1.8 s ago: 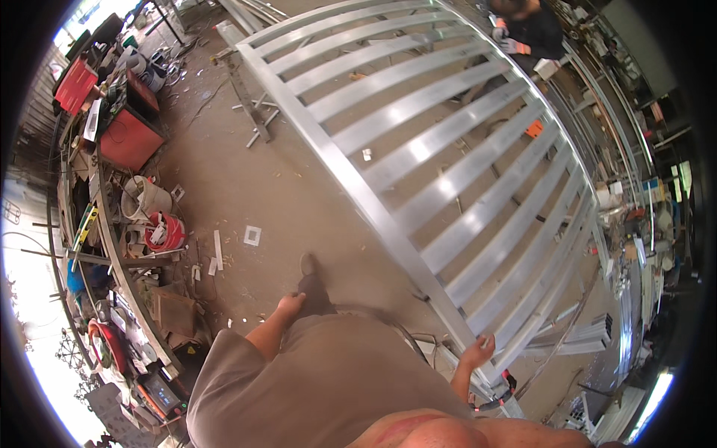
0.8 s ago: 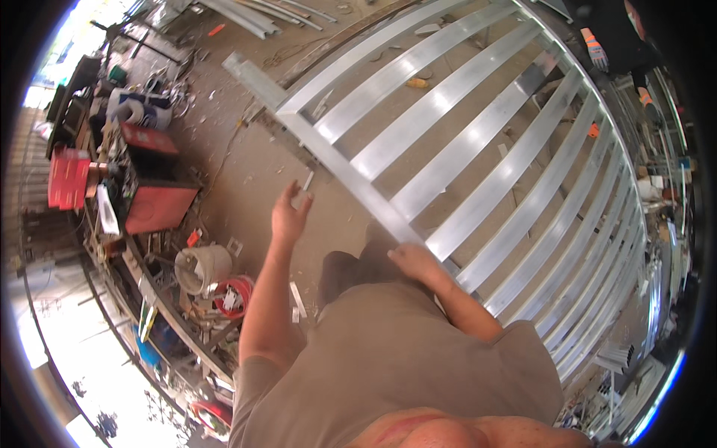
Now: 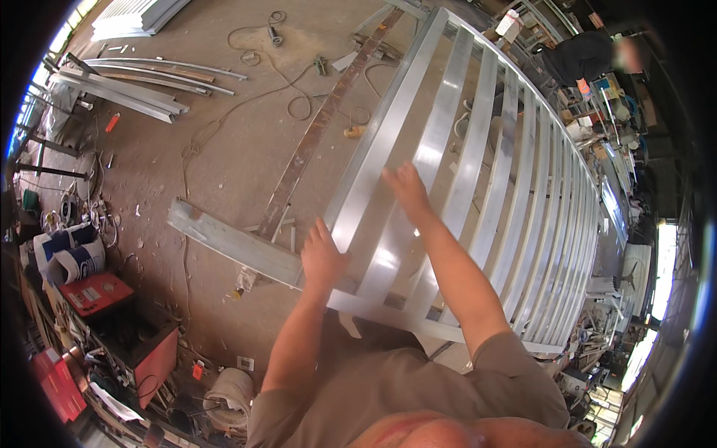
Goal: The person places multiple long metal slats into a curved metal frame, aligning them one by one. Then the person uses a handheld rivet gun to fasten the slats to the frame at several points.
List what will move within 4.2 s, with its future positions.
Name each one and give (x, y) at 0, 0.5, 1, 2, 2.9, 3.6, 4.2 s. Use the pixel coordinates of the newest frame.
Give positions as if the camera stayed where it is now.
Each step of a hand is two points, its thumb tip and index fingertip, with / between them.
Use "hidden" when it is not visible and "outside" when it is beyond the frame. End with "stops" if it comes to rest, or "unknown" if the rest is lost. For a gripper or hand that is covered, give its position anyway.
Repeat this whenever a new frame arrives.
left hand: (343, 252)/(317, 219) (345, 259)/(318, 225) (346, 256)/(318, 220) (348, 252)/(316, 214) (324, 248)/(303, 215) stops
right hand: (385, 171)/(405, 163) (365, 120)/(402, 103) (376, 140)/(395, 120) (367, 315)/(375, 292) (382, 275)/(384, 261) stops

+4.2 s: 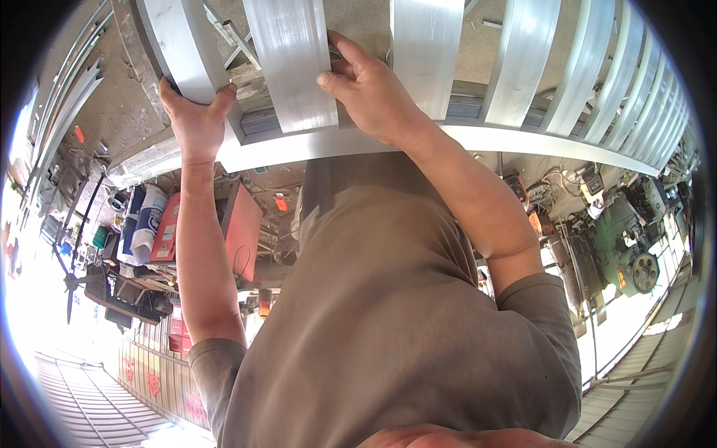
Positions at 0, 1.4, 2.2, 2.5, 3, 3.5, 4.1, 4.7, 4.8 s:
left hand: (230, 87)/(174, 76) (213, 92)/(159, 83) (205, 92)/(158, 82) (203, 94)/(156, 84) (206, 93)/(157, 82) (206, 92)/(156, 81) (204, 92)/(155, 83) stops
right hand: (319, 78)/(322, 37) (453, 71)/(466, 43) (512, 88)/(508, 74) (504, 95)/(517, 68) (465, 113)/(528, 77) (488, 107)/(547, 84) (427, 144)/(427, 142) (425, 151)/(422, 148) (429, 143)/(424, 141)

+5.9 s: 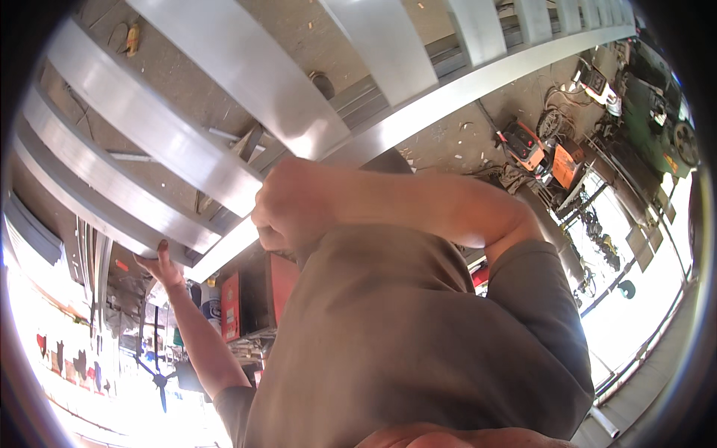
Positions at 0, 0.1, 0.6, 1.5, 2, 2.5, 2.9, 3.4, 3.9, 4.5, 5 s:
left hand: (163, 241)/(137, 245) (162, 241)/(136, 246) (157, 238)/(131, 251) (177, 253)/(164, 260) (215, 254)/(192, 262) (194, 242)/(176, 251) (197, 238)/(175, 246) (279, 237)/(270, 234) (326, 182)/(317, 175) (522, 108)/(511, 92) (613, 73)/(614, 57)
right hand: (274, 229)/(286, 222) (286, 220)/(300, 214) (454, 109)/(467, 92) (445, 96)/(459, 69) (463, 79)/(472, 70) (389, 178)/(391, 162) (384, 193)/(388, 174) (395, 199)/(395, 195) (443, 174)/(441, 170) (476, 193)/(474, 191) (529, 150)/(525, 149)

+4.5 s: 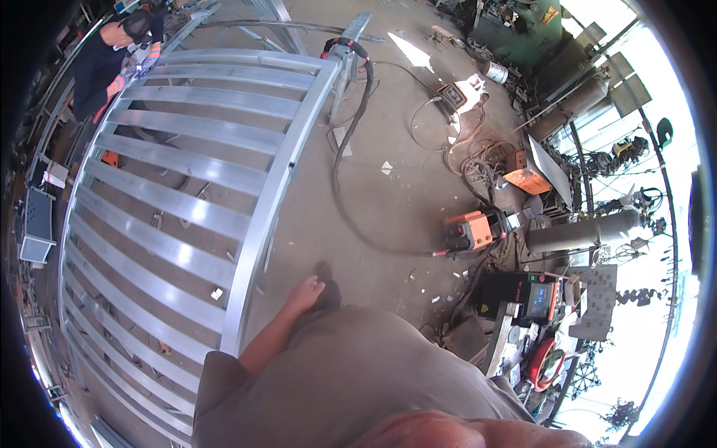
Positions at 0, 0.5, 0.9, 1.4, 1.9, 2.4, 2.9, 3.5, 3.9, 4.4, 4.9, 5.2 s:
handheld welding gun with red grip: (326, 53) (326, 53) (326, 53) (326, 53) (326, 53) (326, 53) (326, 53) (326, 53) (326, 53) (326, 53) (326, 53) (319, 68)
left hand: (323, 284)/(317, 278) (336, 150)/(323, 139) (326, 101)/(306, 94) (303, 89)/(286, 91) (303, 93)/(286, 103) (304, 92)/(286, 98) (304, 91)/(287, 98) (304, 92)/(286, 98) (304, 92)/(286, 99) (303, 93)/(285, 97) (301, 87)/(284, 77) (296, 88)/(274, 75)
right hand: (413, 341)/(413, 340) (429, 260)/(427, 262) (436, 156)/(435, 159) (369, 71)/(367, 74) (333, 69)/(330, 68) (328, 78)/(315, 78) (330, 80)/(315, 80) (329, 80)/(315, 80) (328, 81)/(316, 80) (327, 80)/(316, 80) (319, 60)/(319, 59) (323, 72)/(327, 71)

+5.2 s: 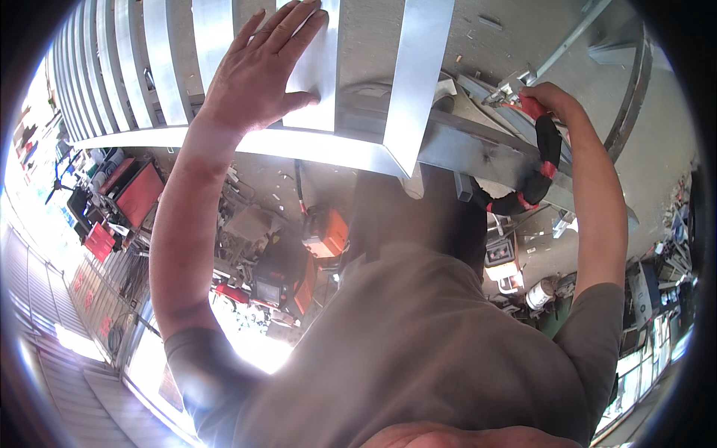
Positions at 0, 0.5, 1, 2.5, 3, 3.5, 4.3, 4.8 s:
handheld welding gun with red grip: (516, 90) (561, 60) (631, 204) (369, 102) (369, 104) (374, 104) (394, 109) (406, 112)
left hand: (312, 84)/(330, 10) (319, 92)/(323, 13) (322, 81)/(330, 8) (331, 87)/(333, 5) (329, 85)/(334, 7) (326, 88)/(330, 7) (322, 78)/(331, 5) (319, 81)/(328, 5)
right hand: (521, 92)/(526, 100) (565, 79)/(559, 86) (618, 272)/(600, 176) (363, 141)/(377, 132) (366, 142)/(388, 141) (373, 148)/(383, 139) (395, 152)/(401, 140) (410, 155)/(413, 142)

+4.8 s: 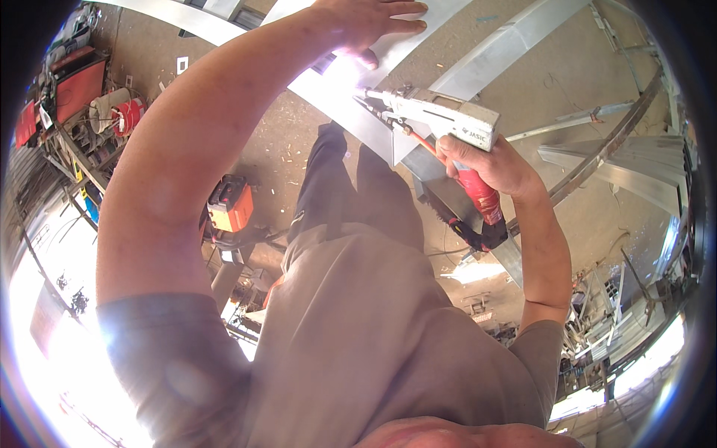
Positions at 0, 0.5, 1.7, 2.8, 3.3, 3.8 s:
handheld welding gun with red grip: (448, 116) (452, 122) (462, 134) (505, 199) (482, 200) (427, 101)
left hand: (378, 61)/(426, 21) (379, 55)/(392, 28) (376, 58)/(413, 22) (372, 48)/(419, 22) outside (309, 23)/outside
right hand: (441, 142)/(431, 138) (447, 143)/(447, 156) (455, 157)/(451, 160) (496, 229)/(482, 205) (466, 238)/(487, 178) (406, 116)/(427, 91)

